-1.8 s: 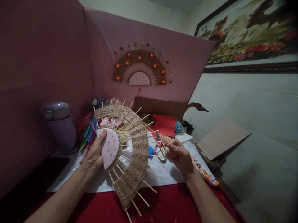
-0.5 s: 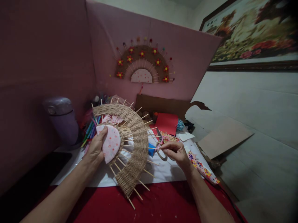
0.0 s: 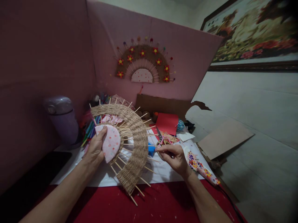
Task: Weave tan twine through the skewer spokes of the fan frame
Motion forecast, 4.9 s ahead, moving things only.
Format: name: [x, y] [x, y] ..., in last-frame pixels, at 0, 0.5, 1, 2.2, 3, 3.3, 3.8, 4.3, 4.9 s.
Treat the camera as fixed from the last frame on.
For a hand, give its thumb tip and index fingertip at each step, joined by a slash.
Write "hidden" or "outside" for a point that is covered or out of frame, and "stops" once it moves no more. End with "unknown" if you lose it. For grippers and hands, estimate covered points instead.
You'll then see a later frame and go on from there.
twine-woven skewer fan with polka-dot center: [127, 138] [127, 140] [128, 139] [127, 136] [129, 121] [129, 119] [124, 118] [123, 120] [123, 121]
left hand: [108, 129]/[109, 128] [111, 131]/[113, 130] [109, 132]/[113, 131] [108, 132]/[111, 130] [125, 127]/[127, 124] [127, 132]/[131, 129] [120, 130]/[127, 128] stops
right hand: [160, 153]/[156, 152] [157, 155]/[151, 154] [153, 155]/[150, 150] [157, 156]/[151, 153] [161, 147]/[159, 144] [160, 146]/[158, 143] [158, 153]/[154, 149] [155, 152]/[152, 149] [152, 154]/[148, 152]

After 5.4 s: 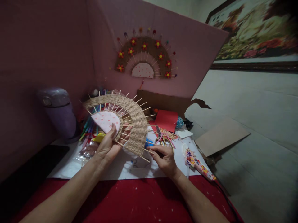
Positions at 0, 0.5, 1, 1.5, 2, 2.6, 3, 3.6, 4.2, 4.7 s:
left hand: [116, 124]/[123, 122] [116, 125]/[123, 123] [114, 125]/[123, 122] [113, 124]/[122, 122] [123, 127]/[126, 124] [120, 125]/[122, 123] [121, 126]/[123, 123] [123, 127]/[125, 125] [120, 126]/[122, 123] [121, 126]/[122, 125]
right hand: [151, 152]/[147, 150] [150, 157]/[146, 154] [152, 159]/[147, 155] [150, 159]/[144, 156] [151, 155]/[147, 154] [148, 156]/[145, 155] [148, 160]/[144, 156] [152, 154]/[149, 151] [159, 145]/[158, 144] [159, 145]/[156, 146]

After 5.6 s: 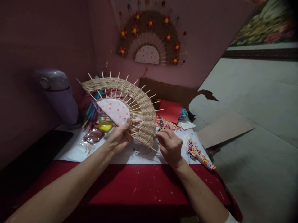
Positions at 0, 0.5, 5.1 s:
twine-woven skewer fan with polka-dot center: [127, 103] [130, 105] [139, 162]
left hand: [132, 120]/[137, 119] [132, 119]/[139, 120] [127, 109]/[132, 106]
right hand: [158, 136]/[156, 135] [161, 132]/[158, 132] [152, 132]/[153, 138]

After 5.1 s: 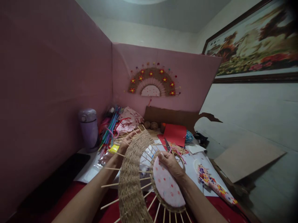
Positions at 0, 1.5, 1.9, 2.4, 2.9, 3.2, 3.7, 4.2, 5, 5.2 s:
twine-woven skewer fan with polka-dot center: [148, 186] [151, 184] [153, 184] [153, 182] [153, 181] [153, 180] [155, 177] [155, 175] stops
left hand: [137, 134]/[140, 131] [134, 136]/[136, 139] [130, 134]/[133, 140] [135, 139]/[134, 139] [137, 143]/[138, 144] [137, 141]/[137, 143] [133, 134]/[137, 140] [131, 132]/[139, 140] [137, 141]/[138, 143] [138, 143]/[139, 144]
right hand: [158, 154]/[160, 160] [162, 151]/[163, 159] [162, 151]/[165, 159] [163, 150]/[167, 158] [163, 150]/[168, 158] [164, 149]/[168, 157] [166, 148]/[168, 156] [167, 146]/[169, 155] [170, 146]/[171, 152] [170, 145]/[170, 152]

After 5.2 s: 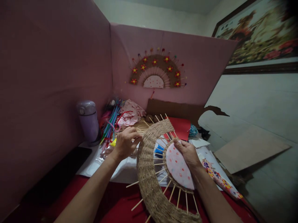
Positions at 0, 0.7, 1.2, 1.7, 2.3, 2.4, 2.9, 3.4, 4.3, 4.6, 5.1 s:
twine-woven skewer fan with polka-dot center: [160, 170] [162, 166] [165, 165] [165, 164] [164, 161] [164, 161] [164, 162] [165, 159] [168, 155] stops
left hand: [141, 137]/[142, 139] [142, 137]/[142, 140] [133, 126]/[142, 135] [136, 128]/[143, 137] [141, 137]/[143, 137] [142, 138]/[142, 138] [142, 138]/[143, 141] [141, 132]/[141, 144] [146, 140]/[147, 142] stops
right hand: [175, 140]/[175, 146] [178, 138]/[178, 145] [179, 138]/[179, 143] [181, 138]/[180, 144] stops

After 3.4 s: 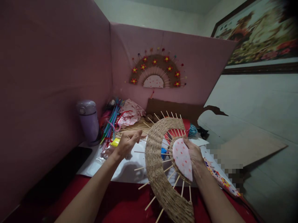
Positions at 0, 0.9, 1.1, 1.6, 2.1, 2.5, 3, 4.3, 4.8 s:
twine-woven skewer fan with polka-dot center: [166, 158] [168, 154] [167, 154] [168, 152] [169, 151] [170, 151] [171, 149] [172, 143] [167, 149]
left hand: [142, 131]/[142, 143] [147, 139]/[147, 141] [145, 139]/[147, 141] [145, 141]/[146, 143] [146, 142]/[148, 143] [148, 142]/[149, 141] [150, 146]/[151, 145] [148, 146]/[150, 149] [147, 147]/[145, 151]

